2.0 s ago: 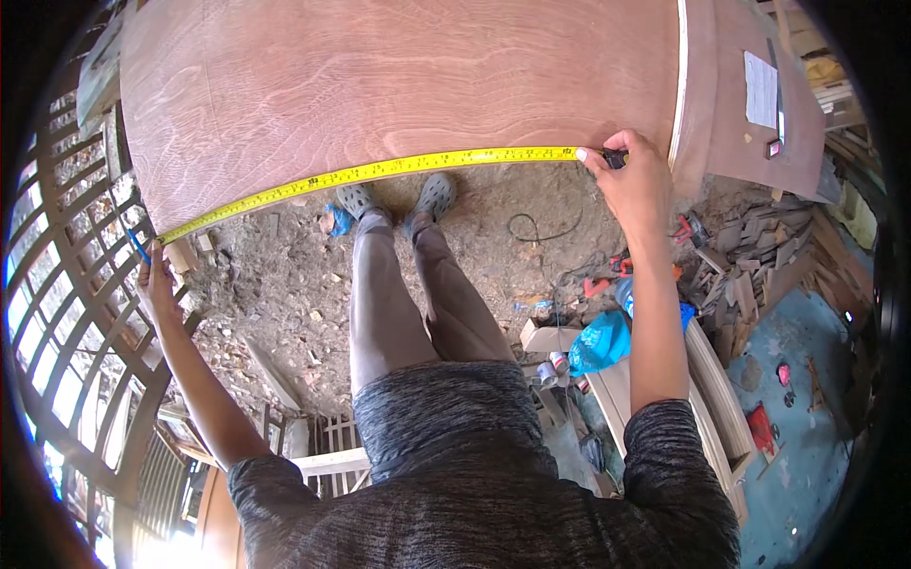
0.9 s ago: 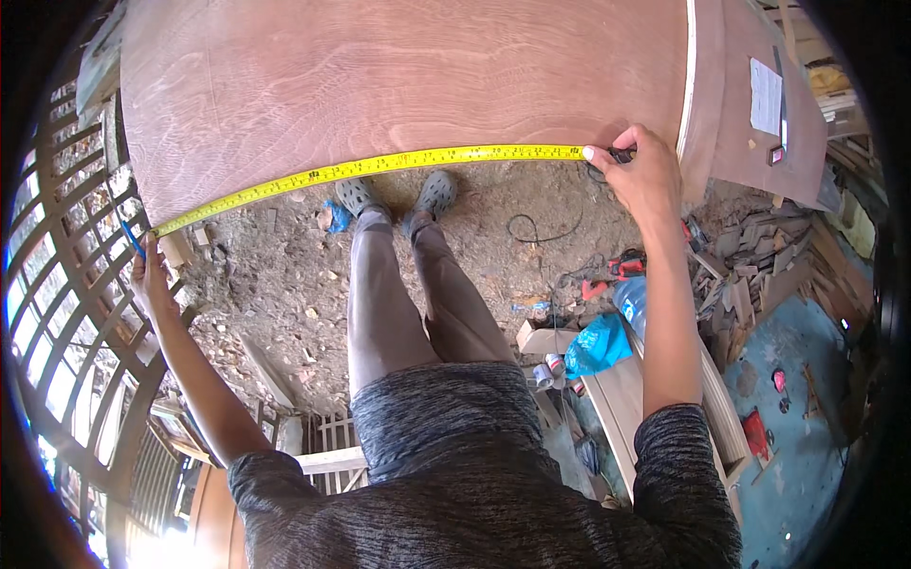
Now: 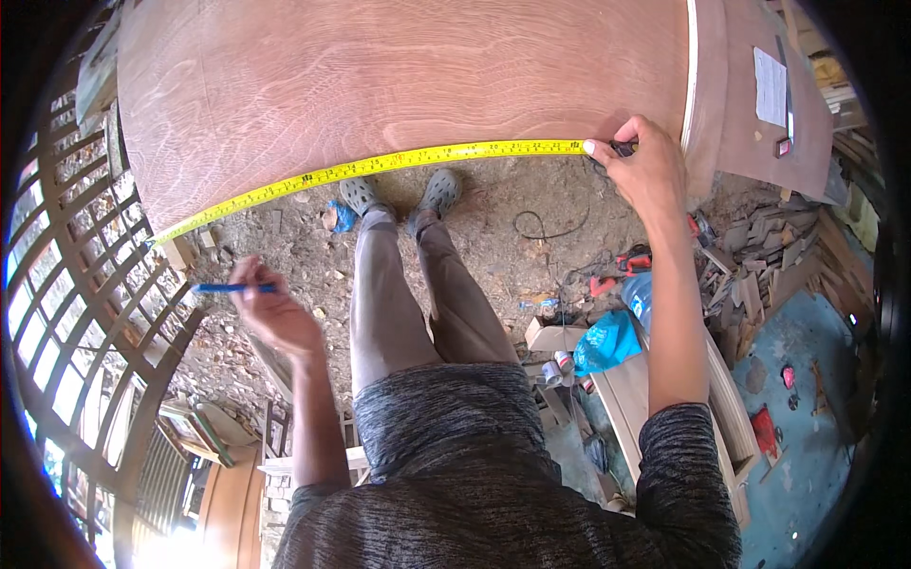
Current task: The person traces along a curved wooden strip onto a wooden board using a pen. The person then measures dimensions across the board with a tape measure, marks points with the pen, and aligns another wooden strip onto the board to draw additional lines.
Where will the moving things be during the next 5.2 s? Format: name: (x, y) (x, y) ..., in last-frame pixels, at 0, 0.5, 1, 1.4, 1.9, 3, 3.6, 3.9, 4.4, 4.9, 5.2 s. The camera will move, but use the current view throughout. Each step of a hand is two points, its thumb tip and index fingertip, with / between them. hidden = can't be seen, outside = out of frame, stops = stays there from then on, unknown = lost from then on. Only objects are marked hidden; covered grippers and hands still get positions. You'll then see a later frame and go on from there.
yellow tape measure: (390, 161) (398, 159) (406, 160) (407, 158) (412, 156) stops
blue pen: (235, 287) (406, 188) (394, 173) (420, 165) (425, 167) (432, 177) stops
left hand: (244, 285)/(245, 257) (439, 190)/(445, 181) (447, 161)/(422, 149) (475, 167)/(447, 152) (471, 162)/(447, 152) (481, 169)/(456, 155) stops

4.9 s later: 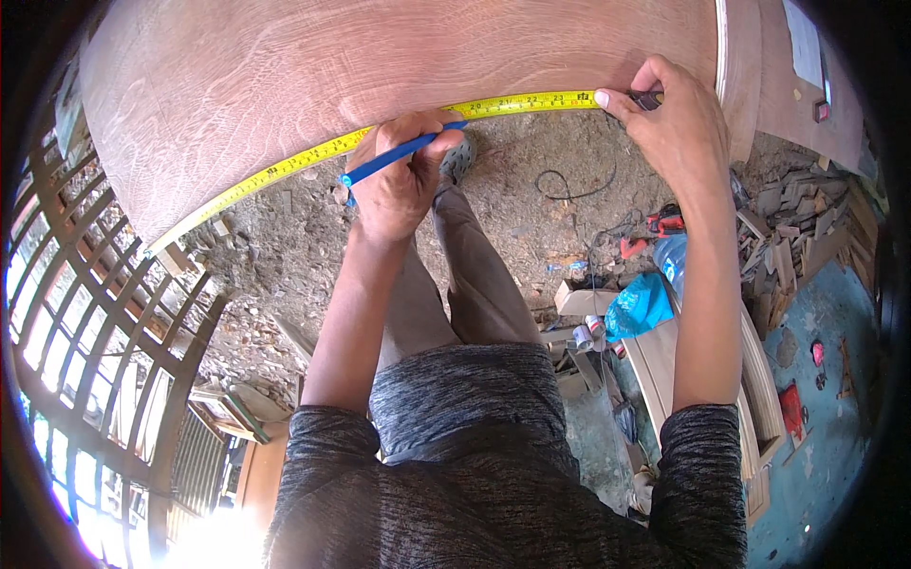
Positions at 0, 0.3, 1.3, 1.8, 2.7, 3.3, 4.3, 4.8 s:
yellow tape measure: (396, 125) (397, 125) (396, 125) (396, 125) (393, 129) (330, 153) outside outside
blue pen: (401, 151) (404, 154) (402, 152) (398, 153) (399, 154) (386, 132) (61, 129) (76, 89)
left hand: (465, 134)/(433, 122) (464, 135)/(432, 125) (462, 133)/(431, 121) (461, 135)/(428, 123) (460, 140)/(429, 126) (441, 130)/(434, 126) (65, 112)/(73, 111) unknown

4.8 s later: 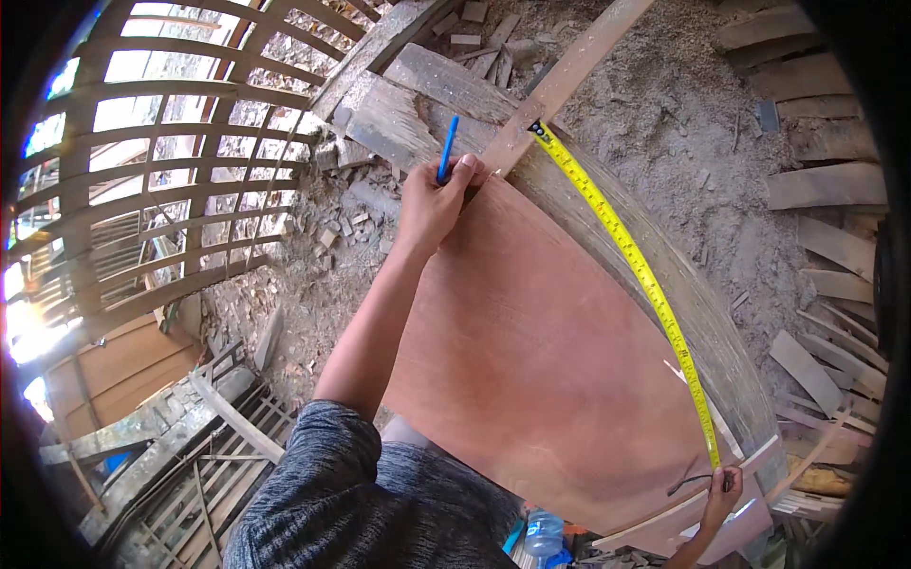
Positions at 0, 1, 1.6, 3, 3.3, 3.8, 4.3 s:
yellow tape measure: (651, 284) (652, 294) (639, 273) (633, 267) (645, 285) (645, 319) (659, 337)
blue pen: (448, 149) (463, 137) (500, 123) (492, 132) (489, 143) (433, 122) (419, 119)
left hand: (477, 162)/(474, 170) (475, 154)/(487, 156) (494, 171)/(482, 155) (483, 169)/(467, 164) (491, 167)/(482, 160) (457, 158)/(453, 147) (442, 151)/(442, 140)
right hand: (721, 470)/(722, 477) (739, 445)/(743, 449) (746, 435)/(748, 440) (742, 427)/(744, 433) (740, 437)/(743, 439) (735, 430)/(740, 434) (729, 434)/(738, 437)

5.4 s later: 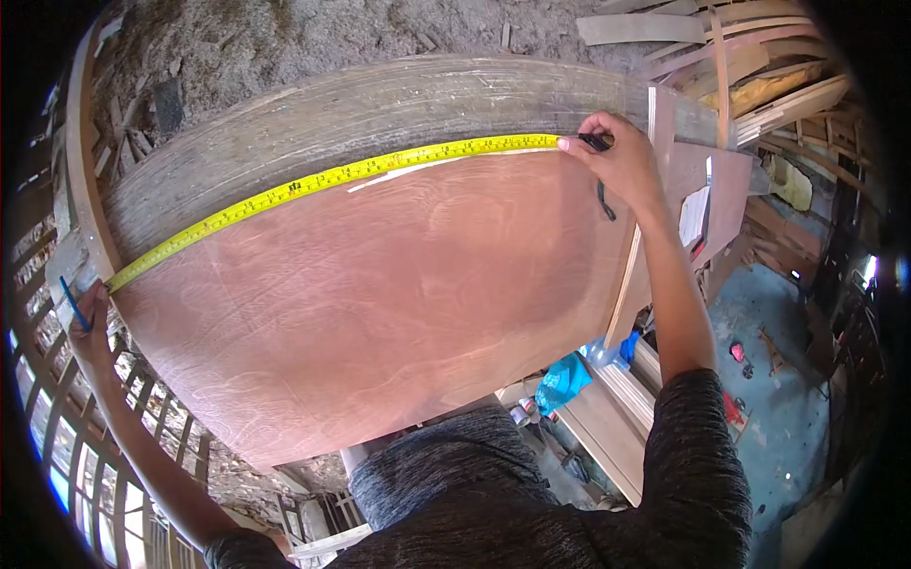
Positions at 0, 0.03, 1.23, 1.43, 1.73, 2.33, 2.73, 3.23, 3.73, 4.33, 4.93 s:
yellow tape measure: (339, 175) (340, 175) (346, 175) (345, 174) (348, 172) (351, 171) (349, 171) (361, 169) (369, 169) (375, 169) (378, 170)
blue pen: (74, 304) (74, 304) (72, 304) (70, 305) (73, 303) (66, 331) (222, 262) (403, 183) (411, 203) (434, 222) (430, 213)
left hand: (100, 294)/(97, 283) (100, 293)/(97, 283) (100, 294)/(97, 285) (96, 296)/(93, 287) (97, 295)/(94, 285) (84, 309)/(79, 297) (254, 256)/(267, 222) (457, 183)/(438, 179) (456, 181)/(436, 175) (472, 194)/(469, 174) (467, 183)/(465, 165)

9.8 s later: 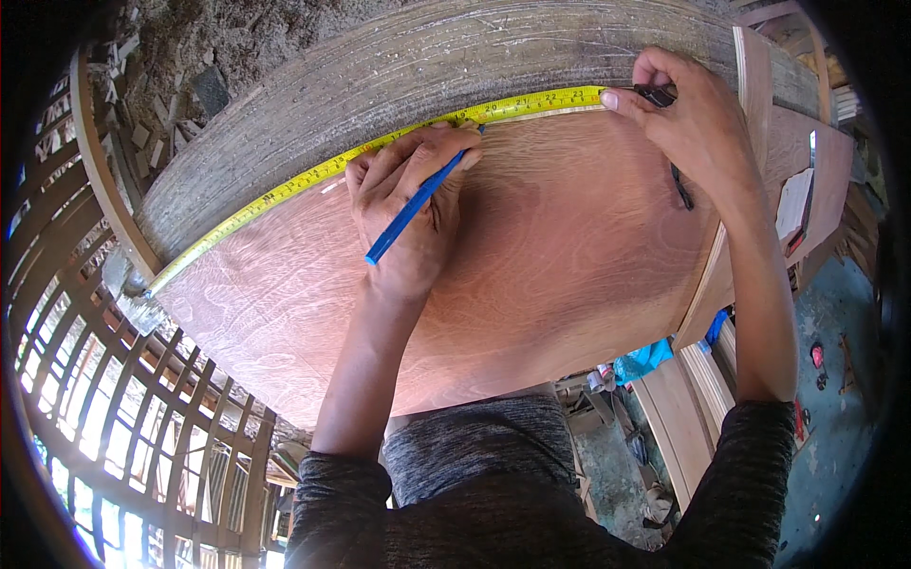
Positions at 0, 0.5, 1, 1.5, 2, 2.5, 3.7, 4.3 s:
yellow tape measure: (382, 144) (381, 143) (381, 143) (380, 142) (380, 142) (380, 143) (302, 135) (431, 458)
blue pen: (421, 196) (421, 195) (420, 196) (418, 194) (416, 196) (415, 196) (339, 455) (378, 493)
left hand: (473, 154)/(473, 141) (473, 155)/(471, 140) (472, 154)/(470, 139) (473, 153)/(469, 140) (471, 154)/(469, 139) (470, 155)/(468, 141) (345, 437)/(351, 427) (390, 487)/(395, 484)
right hand: (612, 96)/(653, 90) (612, 97)/(655, 90) (613, 97)/(654, 89) (611, 96)/(653, 90) (611, 97)/(654, 88) (611, 96)/(654, 88) (655, 138)/(682, 132) (584, 465)/(585, 453)

